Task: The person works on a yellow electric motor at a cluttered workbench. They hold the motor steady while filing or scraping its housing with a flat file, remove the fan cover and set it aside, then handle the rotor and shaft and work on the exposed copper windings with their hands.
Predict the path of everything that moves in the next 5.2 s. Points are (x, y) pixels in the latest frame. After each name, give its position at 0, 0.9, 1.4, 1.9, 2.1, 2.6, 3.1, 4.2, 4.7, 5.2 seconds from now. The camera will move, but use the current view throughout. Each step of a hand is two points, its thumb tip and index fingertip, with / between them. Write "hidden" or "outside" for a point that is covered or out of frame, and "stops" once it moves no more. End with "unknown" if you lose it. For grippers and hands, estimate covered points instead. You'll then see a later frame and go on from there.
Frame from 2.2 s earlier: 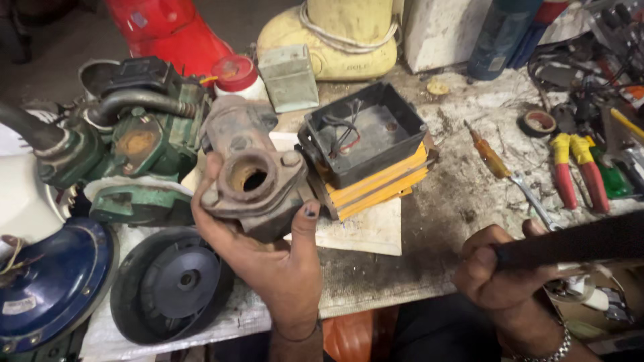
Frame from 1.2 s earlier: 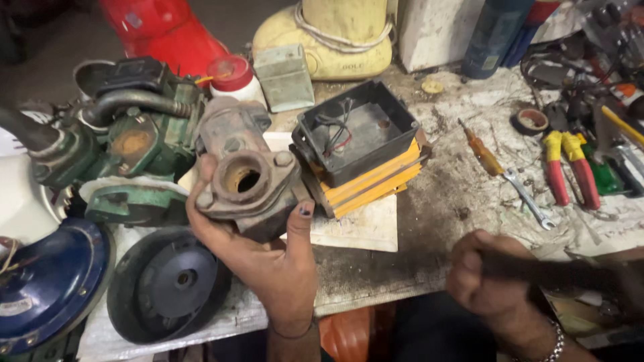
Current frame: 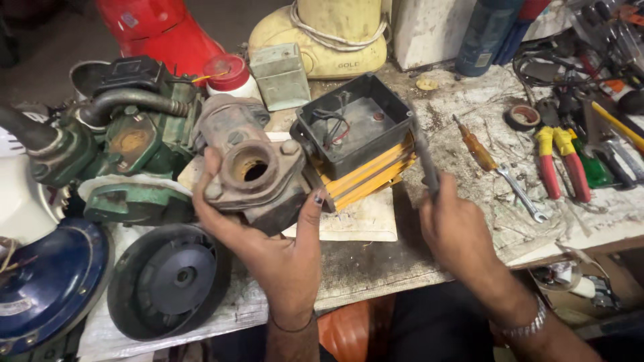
flat metal file: (426, 161) (500, 249) (442, 154) (546, 269) (432, 153) (561, 269) (424, 160) (434, 167) (557, 300) (430, 153)
right hand: (429, 212)/(441, 198) (441, 215)/(448, 227) (442, 214)/(451, 198) (447, 218)/(461, 195) (437, 213)/(446, 194) (464, 217)/(490, 196) (434, 205)/(443, 183) (434, 202)/(445, 185) (449, 213)/(465, 202) (438, 202)/(449, 182)

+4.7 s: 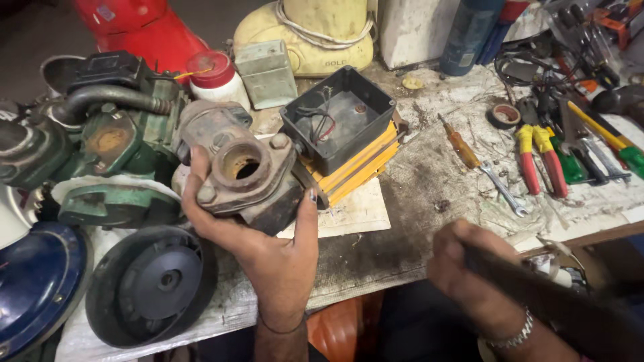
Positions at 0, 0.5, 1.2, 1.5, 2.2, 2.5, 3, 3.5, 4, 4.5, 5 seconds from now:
yellow electric motor with pump head: (296, 153) (298, 155) (287, 161) (266, 166) (275, 163) (276, 163) (303, 170) (307, 167) (303, 146) stops
flat metal file: (538, 292) (417, 151) (515, 135) (449, 154) (436, 176) (436, 176) (436, 176) (436, 176) (436, 176) (436, 176) (432, 169)
left hand: (309, 201)/(195, 182) (317, 195)/(195, 174) (257, 193)/(138, 159) (222, 186)/(125, 137) (238, 190)/(118, 173) (240, 193)/(125, 179) (300, 199)/(182, 155) (339, 240)/(289, 156) (277, 202)/(260, 128) (319, 232)/(274, 171) (326, 229)/(279, 173)
right hand: (435, 210)/(450, 199) (424, 199)/(435, 180) (482, 196)/(495, 177) (455, 183)/(465, 161) (386, 222)/(384, 125) (389, 222)/(381, 132) (373, 264)/(415, 167) (354, 312)/(397, 240) (296, 307)/(324, 244) (399, 209)/(407, 180) (437, 194)/(462, 187)

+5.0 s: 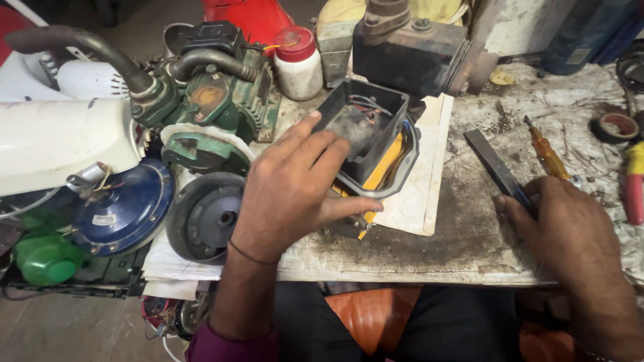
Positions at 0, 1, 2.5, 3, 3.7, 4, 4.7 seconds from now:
flat metal file: (503, 176) (562, 133) (497, 193) (403, 238) (450, 227) (558, 193) (549, 204)
left hand: (376, 212)/(341, 149) (373, 220)/(281, 144) (365, 234)/(315, 180) stops
right hand: (504, 205)/(537, 203) (539, 196)/(546, 181) (500, 214)/(477, 201) (431, 243)/(421, 233) (451, 228)/(446, 239) (486, 218)/(469, 209) (479, 237)/(464, 220)

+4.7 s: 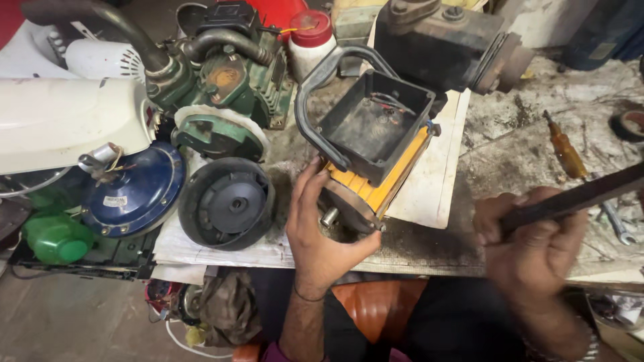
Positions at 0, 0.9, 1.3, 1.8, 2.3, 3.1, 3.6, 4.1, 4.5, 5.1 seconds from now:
flat metal file: (574, 199) (405, 240) (505, 205) (416, 231) (514, 215) (381, 221) (577, 194) (386, 228) (422, 226) (401, 226)
left hand: (373, 228)/(326, 171) (377, 237)/(321, 177) (370, 235)/(322, 180) (371, 233)/(323, 180) (369, 234)/(323, 182) (369, 233)/(320, 181) (365, 235)/(318, 184) (366, 237)/(316, 185) (365, 237)/(316, 184) (368, 242)/(316, 187)
right hand: (492, 233)/(477, 215) (442, 258)/(434, 236) (498, 232)/(488, 222) (467, 233)/(461, 235) (485, 233)/(477, 215) (459, 236)/(464, 215) (513, 227)/(481, 228) (430, 247)/(426, 230) (444, 241)/(436, 226) (444, 246)/(439, 229)

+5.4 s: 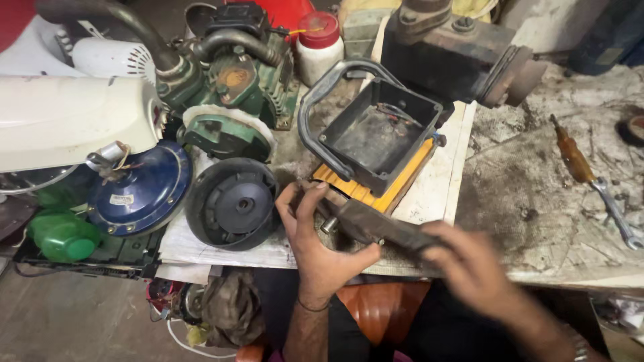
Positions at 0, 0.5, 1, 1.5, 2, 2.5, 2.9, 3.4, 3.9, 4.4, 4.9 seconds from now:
flat metal file: (390, 228) (514, 199) (389, 257) (554, 217) (400, 239) (421, 237) (510, 234) (429, 239) (411, 244) (567, 191) (480, 240)
right hand: (441, 248)/(440, 227) (476, 232)/(476, 215) (432, 264)/(430, 245) (487, 259)/(477, 236) (428, 259)/(426, 244) (474, 267)/(469, 241) (486, 246)/(480, 224) (468, 261)/(463, 238) (455, 265)/(460, 251) (500, 237)/(495, 230) (472, 250)/(472, 233)

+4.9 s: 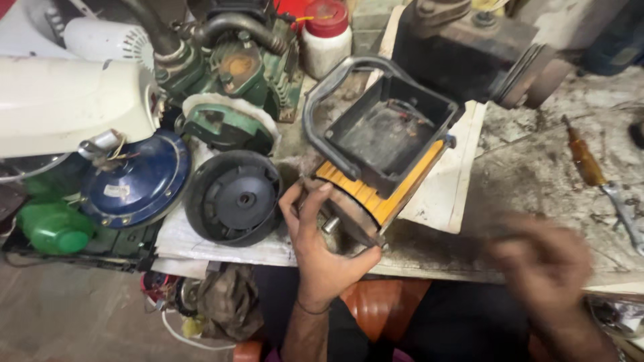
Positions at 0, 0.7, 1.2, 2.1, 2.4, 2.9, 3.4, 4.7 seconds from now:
yellow electric motor with pump head: (399, 127) (396, 128) (397, 127) (400, 127) (397, 127) (394, 130) (385, 129) (395, 141)
flat metal file: (483, 241) (415, 250) (411, 238) (548, 211) (432, 239) (403, 237) (639, 71) outside
left hand: (370, 242)/(326, 187) (370, 242)/(324, 188) (370, 239)/(327, 184) (369, 244)/(325, 189) (368, 242)/(326, 189) (367, 242)/(324, 188) (366, 236)/(317, 179) (631, 329)/(569, 225)
right hand: (474, 251)/(475, 234) (449, 262)/(451, 239) (455, 254)/(456, 235) (481, 254)/(475, 243) (486, 249)/(485, 244) (464, 248)/(474, 234) (577, 112)/(561, 104) (613, 124)/(593, 120)

